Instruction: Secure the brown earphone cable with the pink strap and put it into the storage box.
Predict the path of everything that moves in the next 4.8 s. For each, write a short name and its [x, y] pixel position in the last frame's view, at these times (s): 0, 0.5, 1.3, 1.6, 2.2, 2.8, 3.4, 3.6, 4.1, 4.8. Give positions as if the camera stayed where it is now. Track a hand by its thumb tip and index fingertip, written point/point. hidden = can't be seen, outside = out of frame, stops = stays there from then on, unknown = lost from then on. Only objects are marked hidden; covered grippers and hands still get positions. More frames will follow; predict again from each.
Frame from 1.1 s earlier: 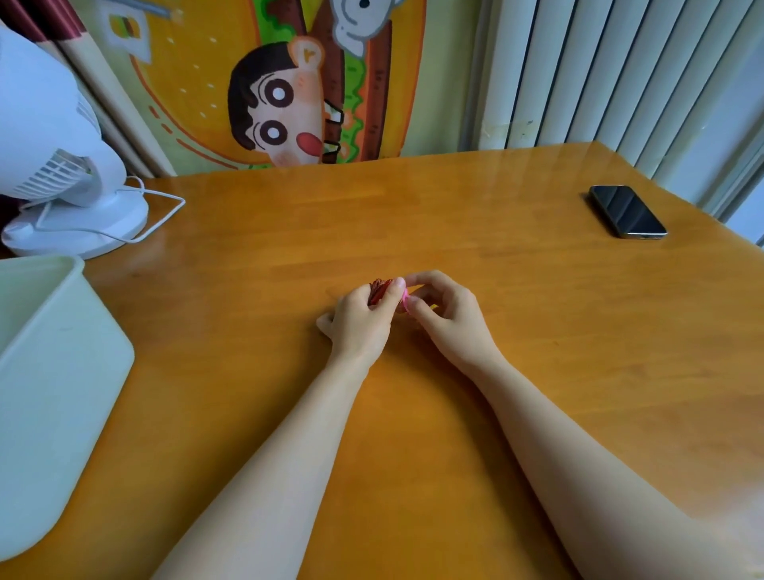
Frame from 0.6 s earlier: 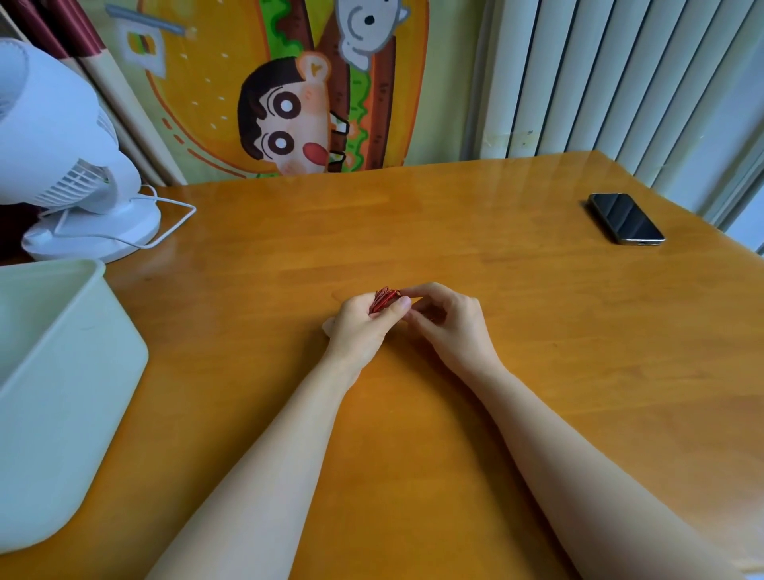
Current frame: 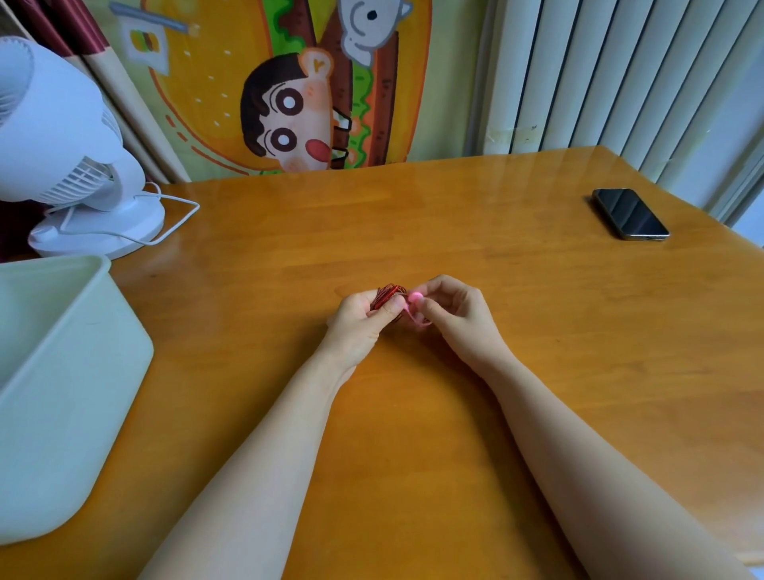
coiled brown earphone cable: [387, 297] [389, 296] [414, 329] [404, 335] [392, 343] [392, 343] [387, 329] [382, 338] [375, 328] [378, 328]
pink strap with round ends: [413, 307] [400, 299] [407, 294] [415, 313] [412, 321] [420, 336] [420, 329] [420, 343] [370, 311] [375, 294]
left hand: [408, 292]/[414, 307] [402, 283]/[409, 308] [412, 298]/[403, 333] [405, 295]/[387, 333] [397, 300]/[369, 335] [387, 297]/[395, 321] [406, 314]/[405, 309] [395, 298]/[388, 323] [370, 284]/[368, 306] [375, 287]/[378, 303]
right hand: [418, 297]/[414, 303] [407, 307]/[418, 311] [415, 290]/[419, 295] [414, 314]/[403, 326] [399, 336]/[413, 346] [400, 333]/[403, 338] [397, 316]/[396, 328] [390, 326]/[382, 340] [400, 308]/[377, 312] [379, 313]/[393, 303]

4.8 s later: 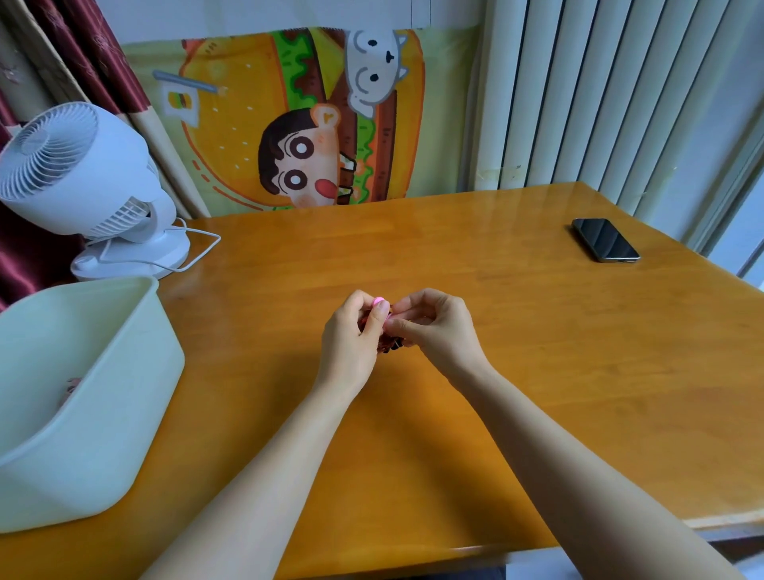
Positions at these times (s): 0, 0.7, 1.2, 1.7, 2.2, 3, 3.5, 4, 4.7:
coiled brown earphone cable: [384, 335] [388, 332] [391, 333] [389, 336] [390, 339] [385, 352] [388, 347] [379, 350] [323, 357]
pink strap with round ends: [381, 306] [395, 308] [396, 308] [393, 321] [401, 322] [395, 327] [398, 324] [391, 323] [330, 318]
left hand: [381, 300]/[383, 314] [385, 295]/[390, 310] [379, 292]/[388, 305] [389, 298]/[396, 310] [386, 302]/[388, 325] [402, 318]/[393, 343] [394, 325]/[399, 339] [374, 324]/[377, 350] [314, 349]/[321, 364]
right hand: [385, 321]/[397, 313] [393, 316]/[401, 323] [384, 321]/[393, 320] [396, 328]/[382, 315] [411, 305]/[432, 297] [398, 313]/[406, 307] [400, 313]/[412, 306] [387, 316]/[398, 306] [329, 332]/[329, 348]

